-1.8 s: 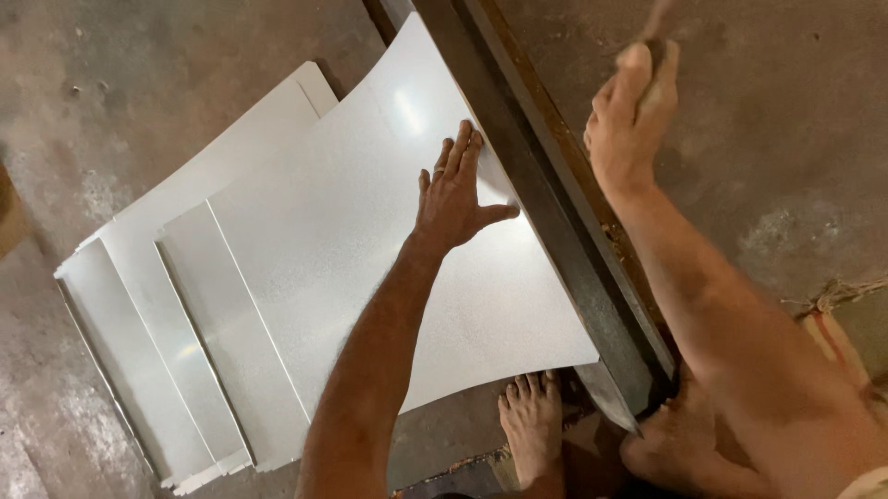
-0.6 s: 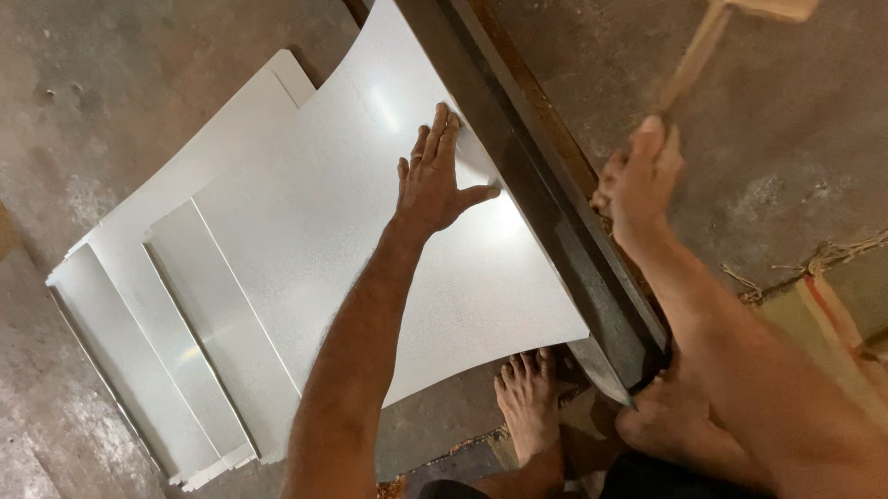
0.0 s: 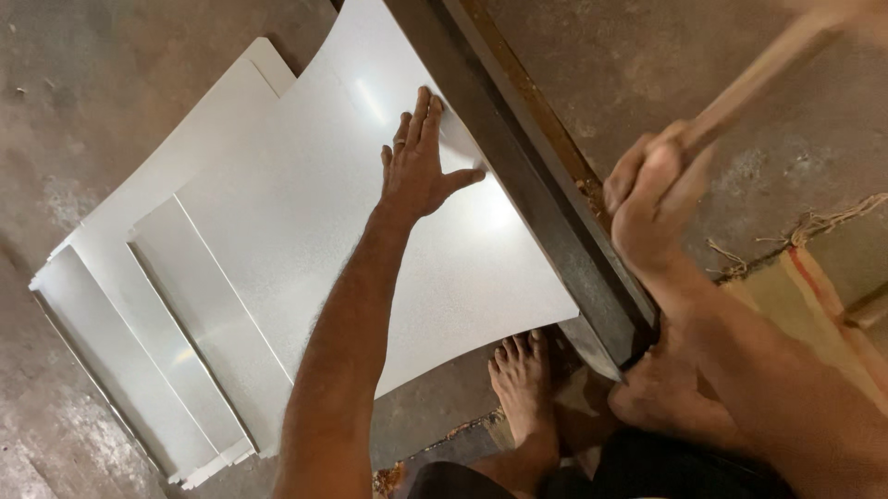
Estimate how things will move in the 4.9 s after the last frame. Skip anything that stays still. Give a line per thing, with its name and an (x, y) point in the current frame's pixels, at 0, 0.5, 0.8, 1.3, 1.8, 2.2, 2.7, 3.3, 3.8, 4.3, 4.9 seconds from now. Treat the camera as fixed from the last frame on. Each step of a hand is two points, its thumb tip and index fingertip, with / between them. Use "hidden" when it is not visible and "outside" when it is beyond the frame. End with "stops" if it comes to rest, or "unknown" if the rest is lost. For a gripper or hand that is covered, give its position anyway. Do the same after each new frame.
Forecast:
worn wooden mallet with cracked head: (805, 35) (619, 46) (682, 35) (555, 162) outside (750, 168) (706, 126) (650, 224) (864, 273) (699, 258) (771, 280)
creased metal sheet: (340, 238) (341, 235) (338, 235) (339, 238) (331, 235) (330, 235) (325, 232) (338, 231) (338, 231) (343, 227) (376, 253)
left hand: (484, 180)/(434, 97) (482, 181)/(434, 98) (482, 181)/(434, 98) (480, 182)/(432, 98) (481, 192)/(470, 129) (485, 196)/(471, 136) (483, 195)/(471, 135) (501, 237)/(495, 179) (500, 235)/(494, 178) (497, 235)/(493, 179) (301, 301)/(260, 295)
right hand: (650, 142)/(635, 146) (595, 149)/(589, 166) (635, 154)/(631, 164) (627, 219)/(622, 224) (713, 231)/(701, 245) (683, 265)/(682, 276) (655, 229)/(649, 247) (669, 300)/(683, 301) (785, 284)/(753, 305) (710, 340)/(714, 326) (649, 329)/(660, 318)

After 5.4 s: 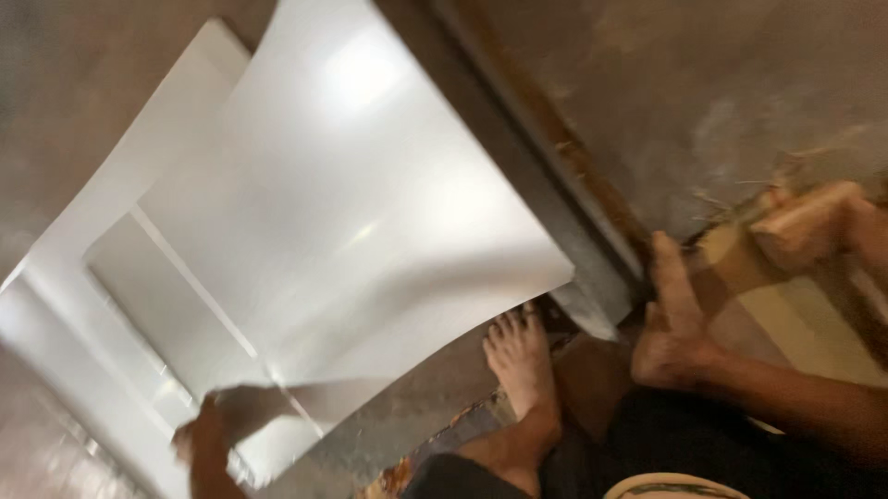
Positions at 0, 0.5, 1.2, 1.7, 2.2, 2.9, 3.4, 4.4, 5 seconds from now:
worn wooden mallet with cracked head: (805, 233) (836, 238) stops
wooden mallet with smooth rectangular head: hidden outside outside (676, 244) (622, 193) (665, 177) (568, 98) outside outside
creased metal sheet: (326, 249) (372, 111) (652, 30) (656, 94) (683, 117) (643, 105) (708, 83) outside outside
left hand: (207, 396)/(180, 408) (236, 284)/(248, 295) (545, 101)/(477, 53) (501, 124)/(501, 94) (520, 114)/(502, 102) (521, 128)/(511, 101) (615, 272)/(588, 208) (572, 178)/(547, 132) (560, 157)/(530, 133)
right hand: (842, 199)/(872, 199) (878, 190)/outside outside (721, 325)/(741, 305) (660, 257)/(679, 247) (713, 263)/(728, 263) (616, 184)/(638, 186) (554, 35)/(571, 41) outside

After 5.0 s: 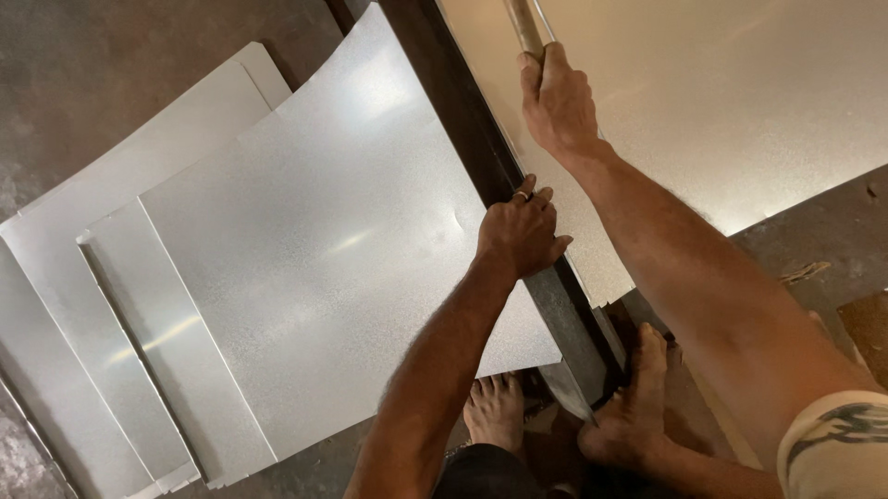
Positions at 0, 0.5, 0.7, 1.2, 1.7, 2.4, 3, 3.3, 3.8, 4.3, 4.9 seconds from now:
wooden mallet with smooth rectangular head: (519, 17) (491, 8) (499, 55) (571, 162) (650, 216) outside (877, 255) stops
creased metal sheet: (694, 97) (708, 95) (704, 113) (729, 179) (757, 136) (791, 58) (862, 86) (862, 86) (862, 86) (862, 86) hidden
creased metal sheet: (319, 256) (319, 256) (319, 256) (319, 256) (319, 256) (319, 256) (319, 256) (319, 256) (330, 283) (658, 208) (752, 98)
left hand: (567, 241)/(542, 211) (565, 242)/(542, 215) (565, 242)/(542, 216) (591, 335)/(578, 290) (601, 324)/(594, 280) (616, 202)/(578, 154) (555, 256)/(563, 239) (328, 320)/(320, 302) (268, 426)/(277, 426) (467, 381)/(468, 370) (541, 176)/(542, 168)
right hand: (525, 63)/(534, 79) (519, 70)/(529, 89) (547, 117)/(555, 132) (608, 236)/(624, 237) (652, 300)/(664, 311) (800, 216)/(825, 222) (748, 256)/(785, 238) (693, 234)/(697, 216) (525, 306)/(540, 274) outside (780, 256)/(778, 245)

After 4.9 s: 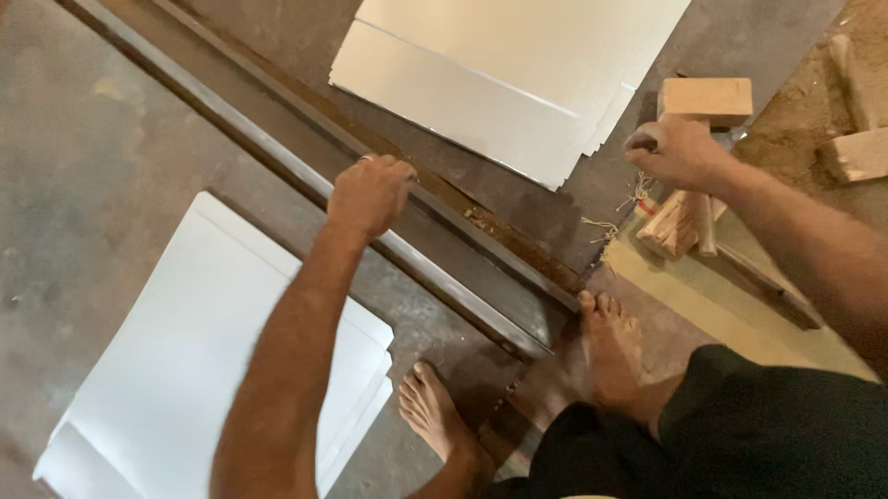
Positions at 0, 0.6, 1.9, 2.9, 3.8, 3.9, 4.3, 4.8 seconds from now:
wooden mallet with smooth rectangular head: (705, 114) (710, 133) (491, 216) (440, 171) (443, 163) (399, 167) (386, 132) (334, 103)
creased metal sheet: (513, 62) (471, 109) (501, 216) (493, 194) (494, 161) (497, 157) (492, 138) (474, 112)
left hand: (409, 184)/(409, 179) (444, 173)/(452, 157) (420, 211)/(413, 202) (374, 183)/(357, 180) (477, 269)/(459, 222) (470, 264)/(454, 222) (468, 258)/(454, 219) (467, 254)/(454, 216)
right hand: (637, 155)/(639, 149) (702, 189)/(729, 183) (544, 257)/(565, 264) (489, 214)/(506, 218) (475, 193)/(492, 197) (463, 200)/(485, 201) (417, 161)/(436, 161) (364, 124)/(381, 119)

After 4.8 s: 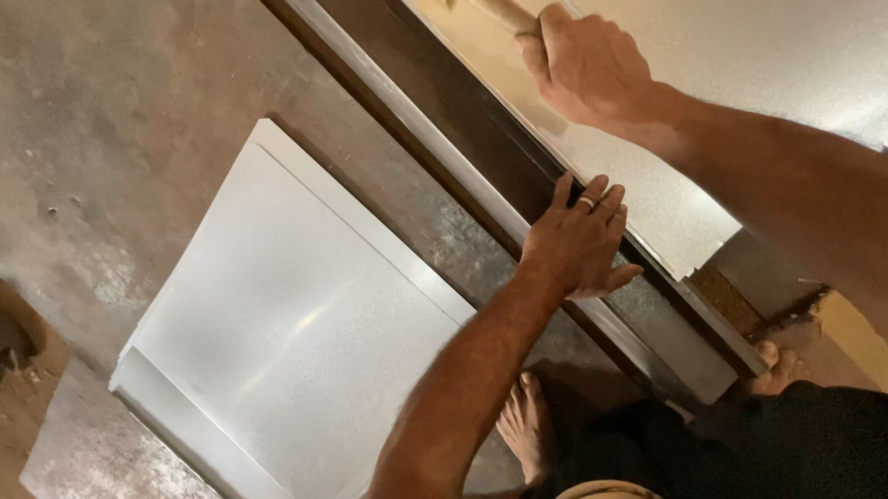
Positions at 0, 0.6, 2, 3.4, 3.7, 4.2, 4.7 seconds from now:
wooden mallet with smooth rectangular head: (499, 11) outside (878, 154) outside outside outside outside
creased metal sheet: (735, 62) (734, 48) outside (818, 77) stops
creased metal sheet: (284, 319) (284, 319) (284, 319) (284, 319) (284, 319) (284, 319) (310, 437)
left hand: (637, 272)/(618, 205) (634, 271)/(617, 206) (563, 149)/(502, 123) (609, 79)/(616, 31) (407, 395)/(424, 374) (442, 394)/(428, 380) (440, 401)/(435, 389)
right hand: (525, 47)/(546, 36) (501, 28)/(521, 46) (718, 229)/(724, 229) outside (720, 451)/(717, 444) (630, 362)/(608, 350) (484, 325)/(485, 308)

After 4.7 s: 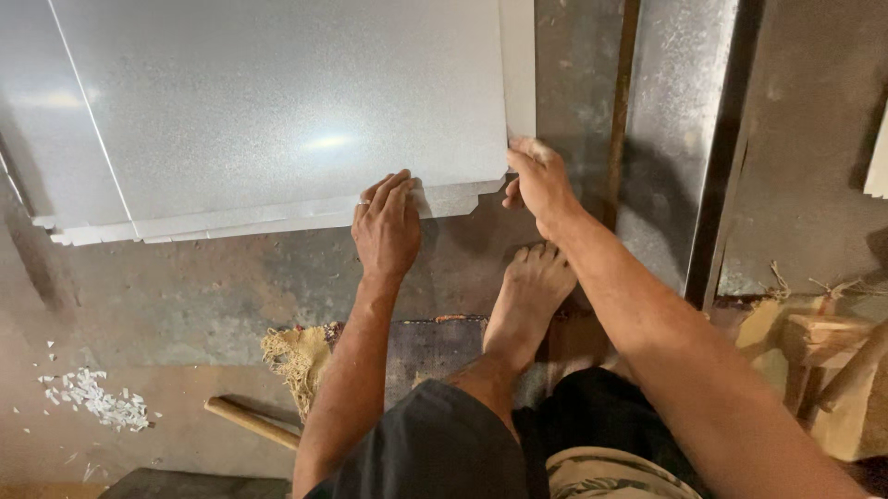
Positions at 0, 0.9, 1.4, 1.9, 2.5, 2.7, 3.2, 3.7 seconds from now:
creased metal sheet: (277, 97) (530, 98) (594, 77) (602, 64) (636, 85) (625, 71) (560, 66) (573, 42)
left hand: (408, 196)/(410, 182) (438, 243)/(453, 259) (310, 214)/(244, 199) (310, 217)/(255, 203) (332, 190)/(290, 168) (303, 159)/(272, 160) (243, 171)/(236, 174) (244, 167)/(235, 169)
right hand: (509, 157)/(509, 149) (792, 200)/(800, 202) (804, 224)/(831, 204) (766, 234)/(814, 204) (807, 224)/(814, 220) (865, 205)/(881, 199) (769, 240)/(809, 202) (766, 255)/(803, 204)

